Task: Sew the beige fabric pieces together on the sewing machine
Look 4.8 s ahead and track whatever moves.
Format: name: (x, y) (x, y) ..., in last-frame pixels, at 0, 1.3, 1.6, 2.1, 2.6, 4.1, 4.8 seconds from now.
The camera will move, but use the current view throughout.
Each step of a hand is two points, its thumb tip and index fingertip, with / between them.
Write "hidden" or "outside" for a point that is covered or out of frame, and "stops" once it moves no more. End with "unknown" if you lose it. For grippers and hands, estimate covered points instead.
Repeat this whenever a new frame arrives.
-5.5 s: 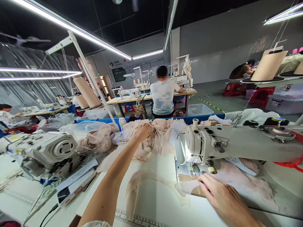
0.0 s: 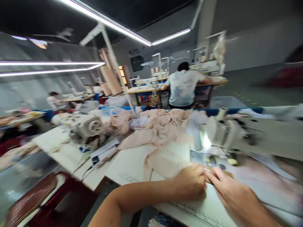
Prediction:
curved beige fabric piece: (149, 163) (155, 159) (155, 157) (155, 157) (156, 158) hidden hidden
left hand: (208, 186)/(204, 184) (209, 172)/(207, 173) (208, 171)/(207, 172) (206, 168)/(206, 170) (183, 149)/(182, 149) unknown
right hand: (219, 184)/(206, 176) (225, 166)/(224, 172) (226, 160)/(229, 172) (227, 161)/(229, 172) (204, 179)/(199, 168) (290, 200)/(280, 199) (280, 177)/(274, 178)

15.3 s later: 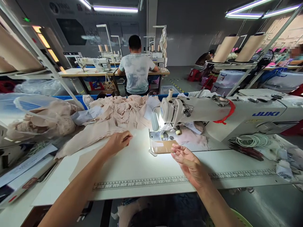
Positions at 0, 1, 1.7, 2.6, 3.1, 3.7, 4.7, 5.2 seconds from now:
thin beige fabric piece: (92, 158) (89, 161) (92, 157) (127, 145) (128, 145) (127, 147) stops
left hand: (131, 138)/(130, 141) (131, 138)/(130, 141) (130, 134)/(128, 138) (157, 144)/(155, 145) (159, 144)/(156, 144) (160, 144)/(162, 147) (161, 147)/(164, 143) (161, 143)/(164, 141)
right hand: (175, 156)/(176, 147) (169, 160)/(170, 155) (171, 157)/(168, 161) (167, 150)/(165, 151) (170, 149)/(165, 150) (167, 150)/(165, 151) (174, 144)/(168, 145) unknown

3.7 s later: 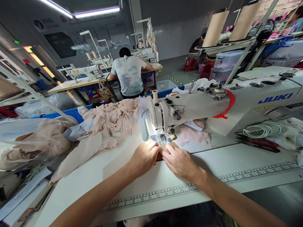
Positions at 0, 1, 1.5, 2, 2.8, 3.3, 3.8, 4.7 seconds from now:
thin beige fabric piece: (121, 160) (122, 162) (123, 160) (123, 157) (124, 156) (125, 152) (132, 166) (119, 169)
left hand: (156, 150)/(160, 153) (158, 154)/(162, 148) (159, 149)/(162, 145) (158, 149)/(162, 146) (157, 147)/(161, 145) (143, 144)/(141, 150) (132, 153)/(130, 158) (125, 158)/(120, 163)
right hand: (165, 155)/(164, 157) (172, 148)/(166, 149) unknown

